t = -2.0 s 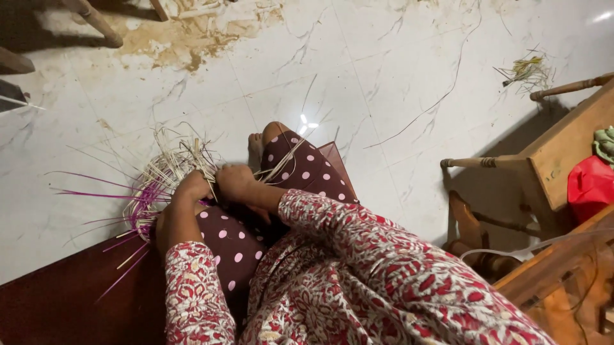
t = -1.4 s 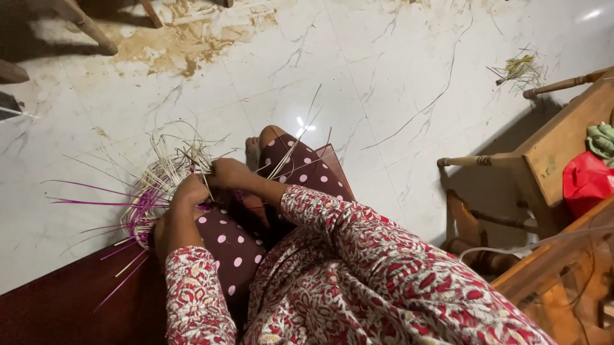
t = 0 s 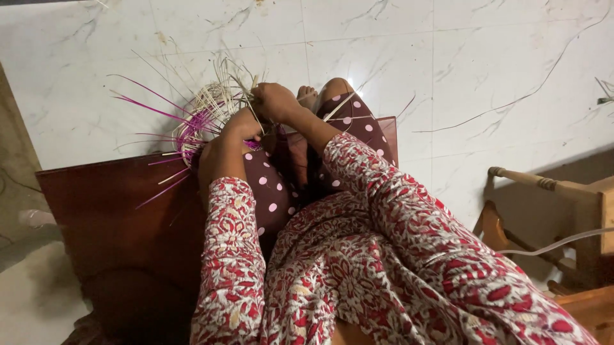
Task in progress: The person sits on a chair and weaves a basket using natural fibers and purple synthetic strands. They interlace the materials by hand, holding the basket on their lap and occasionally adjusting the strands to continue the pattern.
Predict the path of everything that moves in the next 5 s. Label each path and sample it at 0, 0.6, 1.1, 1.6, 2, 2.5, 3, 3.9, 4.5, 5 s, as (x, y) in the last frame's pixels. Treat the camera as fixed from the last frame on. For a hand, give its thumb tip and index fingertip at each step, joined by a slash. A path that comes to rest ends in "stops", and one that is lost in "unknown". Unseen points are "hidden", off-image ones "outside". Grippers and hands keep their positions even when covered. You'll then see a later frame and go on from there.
left hand: (266, 125)/(265, 126) (265, 127)/(265, 129) (262, 126)/(262, 130) (266, 126)/(261, 131) (258, 138)/(258, 129) (260, 125)/(263, 127) (268, 125)/(268, 127) (262, 126)/(263, 130) (267, 127)/(265, 131) (270, 128)/(269, 128)
right hand: (254, 105)/(257, 101) (266, 122)/(277, 121) (263, 127)/(267, 127) (267, 132)/(278, 133) (254, 114)/(266, 113) (262, 133)/(269, 131) (281, 135)/(286, 136) (263, 137)/(274, 137) (264, 115)/(271, 120) (271, 111)/(281, 110)

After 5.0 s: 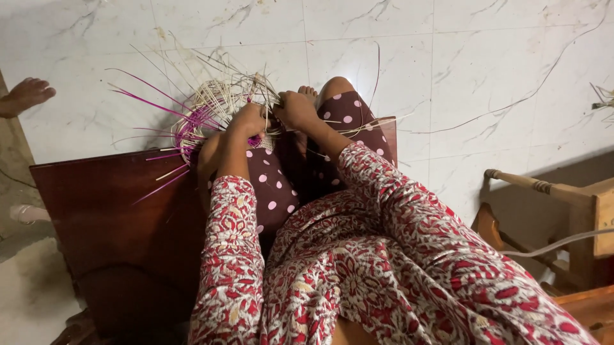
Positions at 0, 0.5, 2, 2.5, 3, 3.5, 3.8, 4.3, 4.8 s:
left hand: (270, 126)/(269, 126) (271, 124)/(268, 127) (274, 119)/(269, 124) (274, 119)/(270, 121) (270, 124)/(268, 121) (266, 121)/(267, 125) (272, 119)/(271, 118) (269, 117)/(269, 113) (265, 93)/(264, 95)
right hand: (272, 108)/(282, 108) (267, 116)/(278, 113) (283, 121)/(289, 127) (282, 129)/(286, 128) (271, 107)/(279, 111) (271, 110)/(282, 111) (279, 123)/(282, 136) (264, 107)/(277, 111) (289, 131)/(271, 111)

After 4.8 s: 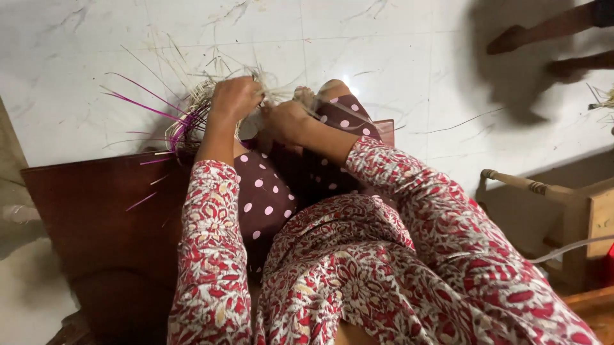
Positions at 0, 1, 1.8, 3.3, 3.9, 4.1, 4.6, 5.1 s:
left hand: (262, 94)/(261, 96) outside (275, 122)/(272, 122) (263, 116)/(261, 121) (261, 110)/(262, 112) (262, 113)/(263, 115) (265, 109)/(260, 102) (257, 117)/(258, 112)
right hand: (287, 134)/(268, 113) (308, 166)/(305, 155) (325, 184)/(335, 187) (266, 117)/(267, 125) (267, 114)/(269, 121) (267, 112)/(271, 119) (268, 116)/(266, 119) (298, 73)/(297, 76)

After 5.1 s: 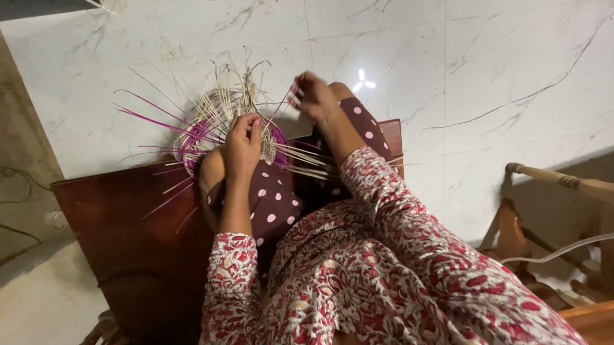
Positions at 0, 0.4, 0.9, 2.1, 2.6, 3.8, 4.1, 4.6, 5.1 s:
left hand: (258, 123)/(259, 118) (273, 140)/(279, 135) (274, 147)/(283, 135) (265, 139)/(274, 127) (268, 139)/(276, 128) (261, 133)/(266, 118) (255, 138)/(255, 127) (238, 153)/(237, 152) (232, 141)/(225, 139)
right hand: (300, 75)/(299, 79) (285, 101)/(288, 97) (269, 120)/(277, 133) (280, 121)/(279, 126) (280, 121)/(281, 126) (279, 122)/(280, 127) (279, 122)/(280, 127) (277, 123)/(280, 132) (279, 123)/(279, 128)

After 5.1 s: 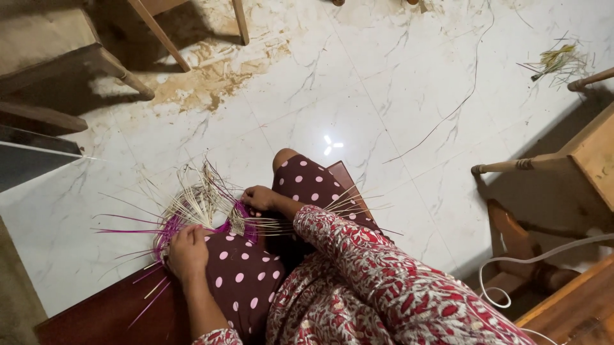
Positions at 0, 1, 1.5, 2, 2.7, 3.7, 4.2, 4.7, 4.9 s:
left hand: (201, 228)/(195, 228) (196, 229)/(194, 228) (194, 229)/(196, 227) (194, 227)/(195, 225) (198, 226)/(195, 225) (197, 227)/(197, 225) (199, 227)/(197, 227) (215, 193)/(217, 192) (239, 193)/(243, 195)

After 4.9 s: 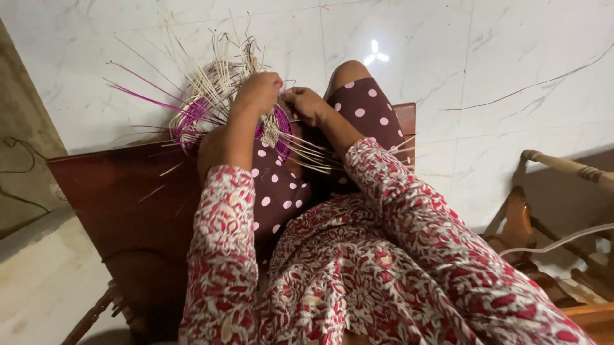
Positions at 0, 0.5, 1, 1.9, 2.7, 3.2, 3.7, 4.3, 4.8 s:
left hand: (280, 94)/(283, 97) (280, 104)/(275, 114) (278, 112)/(275, 117) (276, 109)/(269, 105) (271, 104)/(267, 104) (278, 105)/(274, 103) (271, 107)/(272, 110) (270, 90)/(274, 85) (251, 122)/(260, 123)
right hand: (283, 97)/(284, 101) (296, 91)/(294, 97) (290, 98)/(289, 103) (301, 78)/(302, 81) (280, 100)/(281, 108) (306, 58)/(307, 63) (282, 93)/(283, 100) (294, 49)/(297, 54) (273, 98)/(276, 100)

